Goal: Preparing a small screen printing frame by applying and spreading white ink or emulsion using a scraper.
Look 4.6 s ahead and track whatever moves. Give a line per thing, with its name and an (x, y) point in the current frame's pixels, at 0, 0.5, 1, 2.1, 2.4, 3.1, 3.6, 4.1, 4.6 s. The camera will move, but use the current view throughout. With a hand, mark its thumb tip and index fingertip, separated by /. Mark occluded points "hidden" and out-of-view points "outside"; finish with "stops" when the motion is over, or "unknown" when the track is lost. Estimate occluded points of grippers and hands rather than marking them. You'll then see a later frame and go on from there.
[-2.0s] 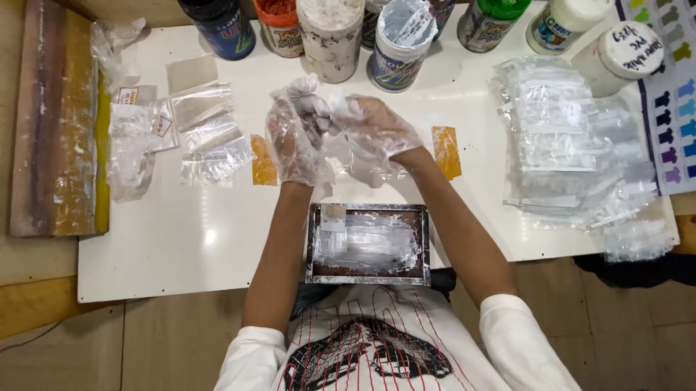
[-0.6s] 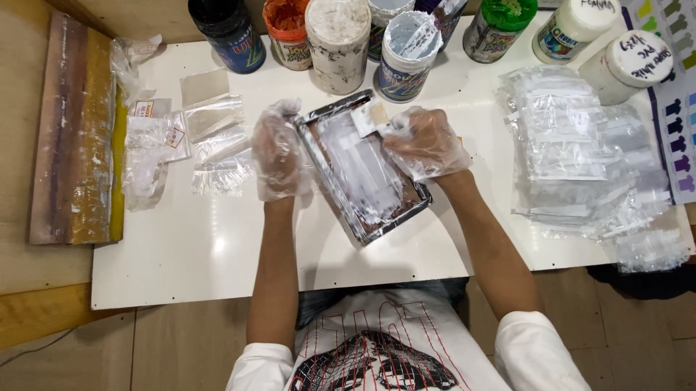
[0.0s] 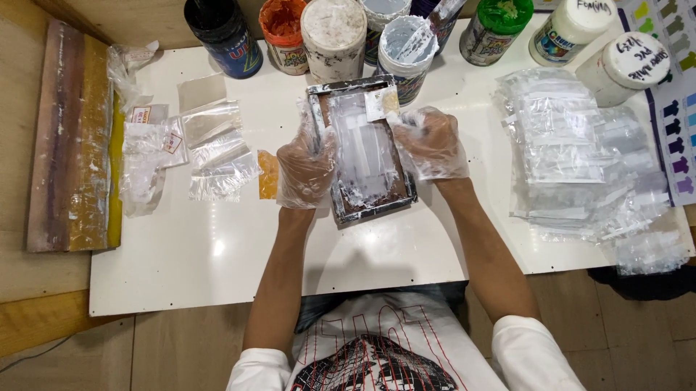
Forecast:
small screen printing frame: (361, 150) (365, 157) (365, 158) (285, 150) (297, 172) (237, 164) (299, 172) (293, 173) (293, 175)
small flat scraper card: (381, 104) (382, 112) (376, 117) (361, 67) (299, 106) (324, 102) (319, 111) (306, 123) (295, 136)
crumpled white rag: (411, 119) (410, 105) (405, 113) (395, 70) (329, 101) (349, 102) (347, 110) (332, 118) hidden
left hand: (333, 130)/(320, 131) (346, 133)/(329, 148) (350, 138)/(331, 164) (197, 151)/(211, 139) (210, 148)/(223, 147) (200, 151)/(194, 171) (264, 147)/(248, 157) (267, 155)/(253, 158) (276, 152)/(249, 153)
right hand: (398, 129)/(413, 136) (390, 110)/(403, 102) (376, 117)/(392, 108) (381, 54)/(378, 55) (309, 97)/(317, 96) (331, 97)/(335, 96) (324, 102)/(329, 105) (306, 113)/(310, 114) (293, 139)/(297, 140)

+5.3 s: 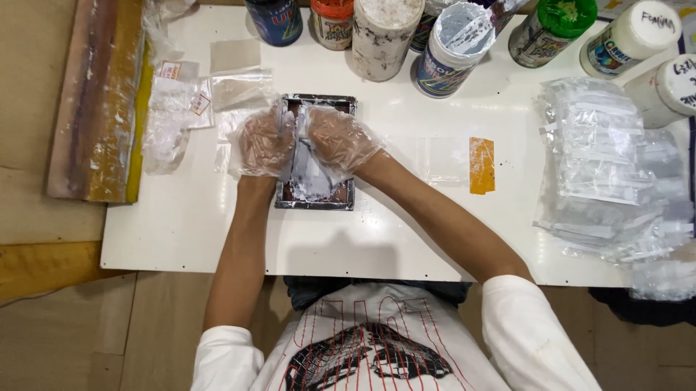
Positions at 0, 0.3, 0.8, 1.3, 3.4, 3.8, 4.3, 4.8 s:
small flat scraper card: (303, 125) (303, 127) (305, 126) (305, 123) (318, 111) (310, 140) (329, 152) (375, 92)
left hand: (298, 126)/(280, 128) (294, 124)/(278, 125) (278, 117)/(288, 120) (300, 122)/(289, 126) (299, 116)/(295, 122) (290, 115)/(286, 120) (288, 111)/(267, 110) (298, 115)/(277, 118)
right hand: (312, 140)/(314, 129) (309, 141)/(314, 129) (318, 130)/(312, 132) (321, 135)/(323, 145) (324, 106)/(327, 115) (322, 153)/(315, 156) (328, 148)/(327, 153) (387, 87)/(386, 98)

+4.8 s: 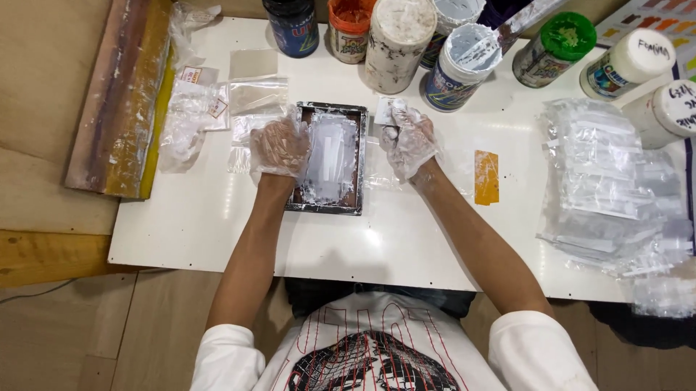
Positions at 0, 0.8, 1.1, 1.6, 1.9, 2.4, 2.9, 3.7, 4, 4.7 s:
small screen printing frame: (328, 159) (246, 121) (278, 129) (336, 144) (318, 134) (342, 167) (342, 192) (361, 193) (355, 190) (291, 146)
small flat scraper card: (386, 111) (383, 114) (384, 114) (408, 99) (411, 91) (421, 95) (421, 97) (463, 88) (450, 101) (432, 121)
crumpled white rag: (401, 117) (403, 118) (403, 118) (421, 112) (423, 107) (427, 111) (427, 113) (478, 96) (469, 106) (453, 117)
left hand: (310, 129)/(289, 131) (223, 112)/(220, 124) (253, 112)/(246, 113) (305, 113)/(295, 115) (291, 112)/(282, 115) (326, 130)/(324, 137) (352, 146)/(343, 143) (335, 148)/(332, 151) (324, 141)/(321, 146) (264, 120)/(259, 130)
right hand: (398, 107)/(397, 117) (393, 108)/(390, 115) (396, 104)/(392, 114) (418, 99)/(410, 107) (428, 92)/(417, 91) (439, 87)/(415, 100) (432, 92)/(415, 96) (484, 84)/(461, 89) (467, 91)/(456, 93) (440, 113)/(439, 109)

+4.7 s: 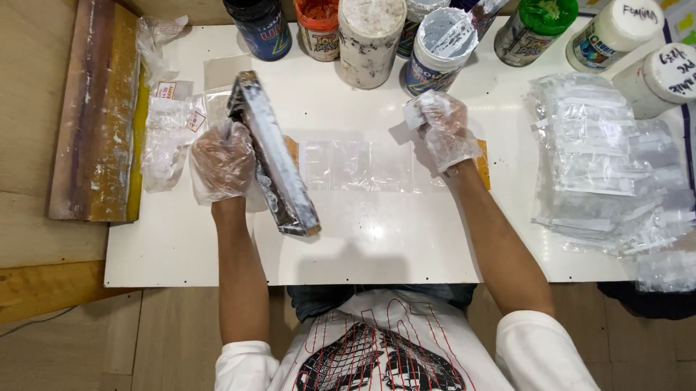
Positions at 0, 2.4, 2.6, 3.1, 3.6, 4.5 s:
small screen printing frame: (272, 154) (359, 181) (364, 177) (368, 174) (333, 152) (314, 147)
small flat scraper card: (414, 113) (392, 120) (399, 112) (397, 111) (419, 100) (420, 101)
crumpled white rag: (435, 106) (415, 126) (420, 119) (421, 113) (437, 108) (438, 109)
left hand: (241, 131)/(237, 141) (323, 140)/(313, 135) (332, 139)/(316, 145) (333, 151)/(322, 155) (294, 133)/(286, 141) (274, 129)/(264, 119)
right hand: (421, 104)/(420, 99) (390, 115)/(403, 105) (395, 112)/(406, 104) (405, 116)/(411, 113) (436, 93)/(422, 107) (434, 94)/(427, 109)

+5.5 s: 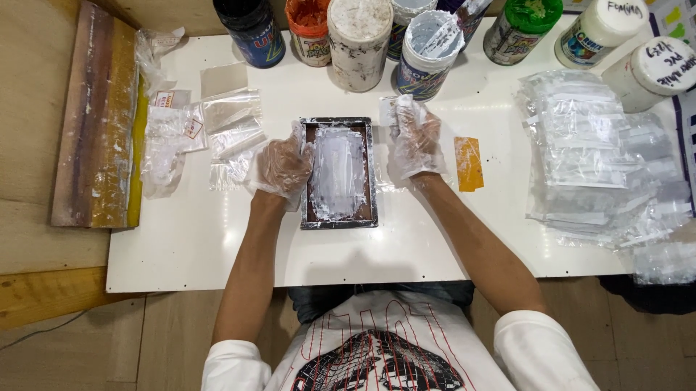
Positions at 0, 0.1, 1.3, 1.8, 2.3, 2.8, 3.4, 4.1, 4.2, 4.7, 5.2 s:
small flat scraper card: (388, 112) (382, 115) (332, 132) (327, 138) (327, 143) (332, 168) (343, 192) (330, 141) (324, 147) (332, 203) (359, 129)
crumpled white rag: (409, 112) (404, 113) hidden hidden hidden hidden hidden hidden hidden hidden (380, 122)
right hand: (401, 103)/(398, 110) (390, 105)/(388, 111) (335, 150)/(331, 156) (335, 154)/(332, 156) (341, 157)/(341, 153) (343, 175)/(350, 180) (342, 190)/(331, 182) (334, 148)/(340, 159) (335, 158)/(340, 164) (336, 206)/(338, 211) (353, 158)/(350, 150)

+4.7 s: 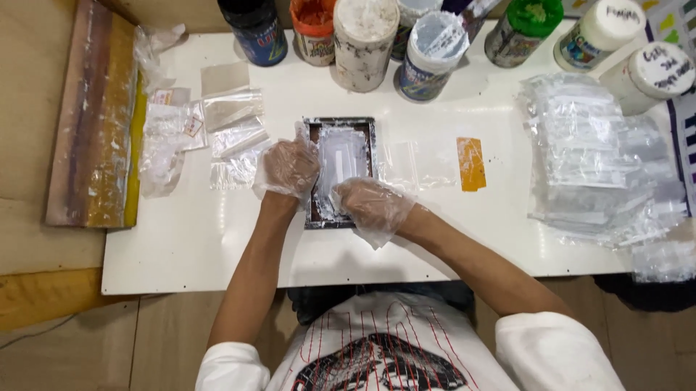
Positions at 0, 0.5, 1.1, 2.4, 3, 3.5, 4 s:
small screen printing frame: (340, 173) (342, 166) (339, 171) (267, 124) (302, 135) (378, 162) (381, 163)
small flat scraper card: (335, 199) (365, 124) (389, 112) (413, 97) (438, 91) (431, 99) (406, 112)
crumpled white rag: hidden (386, 117) (407, 116) (423, 111) (457, 97) (451, 100) (428, 111)
left hand: (316, 143)/(301, 143) (314, 139)/(303, 151) (312, 142)/(299, 143) (245, 116)/(234, 104) (261, 119)/(265, 132) (324, 122)/(326, 127) (337, 129)/(338, 127)
right hand: (339, 201)/(342, 207) (358, 153)/(355, 146) (401, 105)/(397, 119) (423, 95)/(411, 94) (458, 82)/(450, 95) (446, 92)/(441, 98) (413, 103)/(413, 111)

